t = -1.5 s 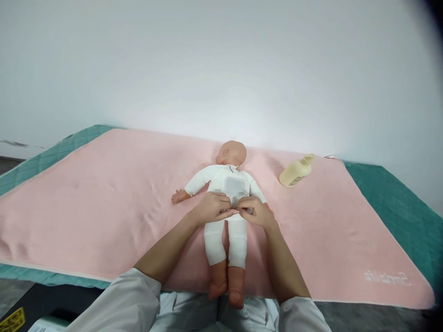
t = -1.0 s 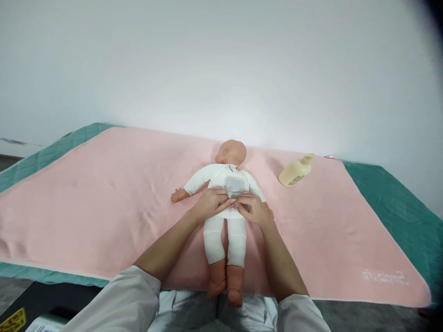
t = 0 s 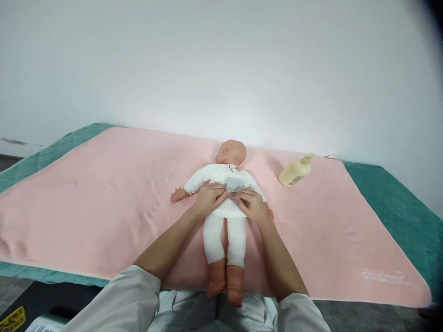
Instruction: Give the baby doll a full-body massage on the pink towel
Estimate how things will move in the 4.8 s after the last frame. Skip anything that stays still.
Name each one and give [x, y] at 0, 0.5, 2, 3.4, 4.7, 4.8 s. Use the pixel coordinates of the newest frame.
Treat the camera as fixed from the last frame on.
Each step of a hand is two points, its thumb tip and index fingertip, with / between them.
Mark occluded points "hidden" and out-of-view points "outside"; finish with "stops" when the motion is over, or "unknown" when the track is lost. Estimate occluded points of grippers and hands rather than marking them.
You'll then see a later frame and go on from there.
left hand: [230, 192]/[229, 198] [227, 188]/[232, 190] [230, 185]/[233, 180] [232, 186]/[236, 179] [233, 205]/[225, 214] [230, 202]/[226, 212]
right hand: [237, 198]/[231, 201] [237, 194]/[230, 189] [237, 190]/[233, 179] [237, 188]/[234, 176] [235, 206]/[235, 215] [238, 203]/[234, 210]

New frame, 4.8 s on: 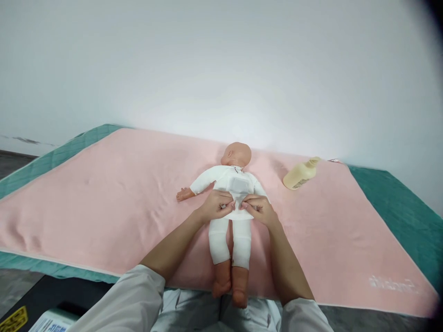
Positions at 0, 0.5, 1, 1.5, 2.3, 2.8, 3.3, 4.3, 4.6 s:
left hand: [236, 203]/[231, 212] [238, 203]/[233, 210] [236, 199]/[235, 205] [237, 195]/[233, 202] [236, 195]/[242, 194] [237, 196]/[242, 193] [236, 196]/[241, 186] [242, 196]/[241, 182] [240, 193]/[241, 179]
right hand: [244, 204]/[240, 211] [241, 202]/[239, 209] [244, 199]/[240, 203] [244, 196]/[240, 203] [245, 194]/[237, 192] [245, 193]/[238, 191] [245, 192]/[239, 185] [242, 189]/[236, 182] [242, 190]/[237, 180]

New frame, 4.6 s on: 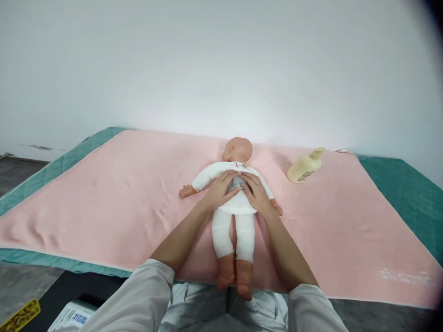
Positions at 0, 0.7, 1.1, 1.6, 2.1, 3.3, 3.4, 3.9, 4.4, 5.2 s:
left hand: [241, 188]/[242, 174] [245, 191]/[242, 174] [240, 188]/[241, 174] [240, 201]/[228, 210] [240, 201]/[228, 210] [237, 195]/[237, 203] [235, 193]/[237, 200] [237, 191]/[238, 198] [236, 192]/[238, 198] [236, 188]/[240, 189]
right hand: [243, 185]/[238, 175] [241, 185]/[237, 174] [246, 186]/[242, 175] [242, 204]/[242, 213] [242, 204]/[246, 212] [244, 196]/[241, 203] [245, 196]/[239, 198] [243, 193]/[237, 196] [243, 193]/[237, 195] [245, 188]/[238, 183]

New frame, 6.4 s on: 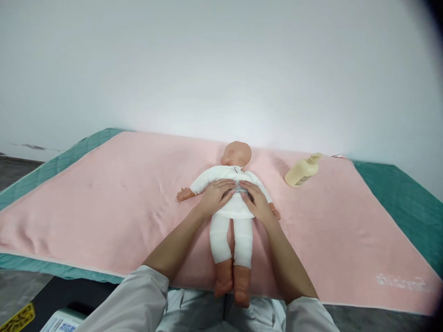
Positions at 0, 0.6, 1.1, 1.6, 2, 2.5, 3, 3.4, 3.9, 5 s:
left hand: [234, 192]/[239, 188] [235, 192]/[239, 183] [235, 191]/[239, 182] [236, 191]/[238, 179] [236, 190]/[239, 179] [235, 191]/[238, 180] [230, 204]/[236, 208] [229, 209]/[237, 215] [229, 205]/[237, 213] [231, 200]/[238, 207]
right hand: [242, 193]/[238, 183] [241, 193]/[237, 180] [240, 190]/[236, 180] [239, 190]/[237, 177] [238, 190]/[235, 176] [238, 190]/[235, 177] [245, 202]/[239, 205] [240, 208]/[240, 217] [242, 207]/[240, 214] [242, 202]/[239, 209]

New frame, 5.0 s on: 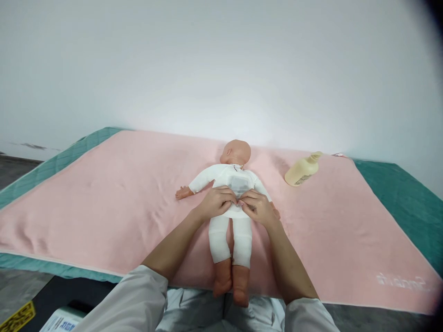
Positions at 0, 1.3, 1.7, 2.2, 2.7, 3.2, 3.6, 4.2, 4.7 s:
left hand: [230, 200]/[237, 206] [227, 194]/[237, 196] [228, 192]/[240, 190] [229, 193]/[239, 191] [229, 192]/[240, 189] [229, 192]/[239, 185] [230, 192]/[238, 185] [232, 190]/[239, 180] [234, 186]/[238, 180]
right hand: [241, 202]/[238, 208] [243, 195]/[236, 195] [243, 193]/[236, 186] [243, 193]/[235, 187] [243, 193]/[237, 183] [243, 193]/[238, 181] [242, 192]/[238, 181] [242, 187]/[238, 176] [239, 186]/[235, 179]

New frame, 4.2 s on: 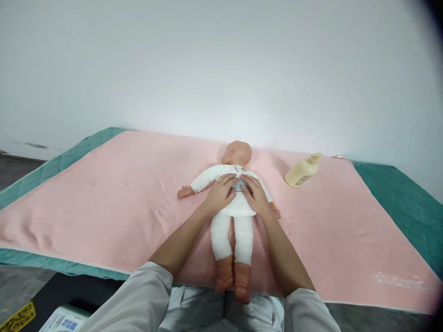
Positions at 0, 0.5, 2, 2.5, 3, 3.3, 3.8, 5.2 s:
left hand: [234, 189]/[240, 180] [235, 186]/[240, 180] [232, 184]/[238, 176] [232, 203]/[236, 205] [232, 212]/[235, 215] [232, 211]/[236, 214] [233, 202]/[239, 204] [232, 193]/[238, 194]
right hand: [243, 187]/[240, 176] [241, 186]/[236, 179] [242, 188]/[239, 175] [245, 205]/[242, 212] [242, 206]/[247, 217] [240, 207]/[245, 217] [246, 199]/[240, 204] [245, 194]/[242, 200]

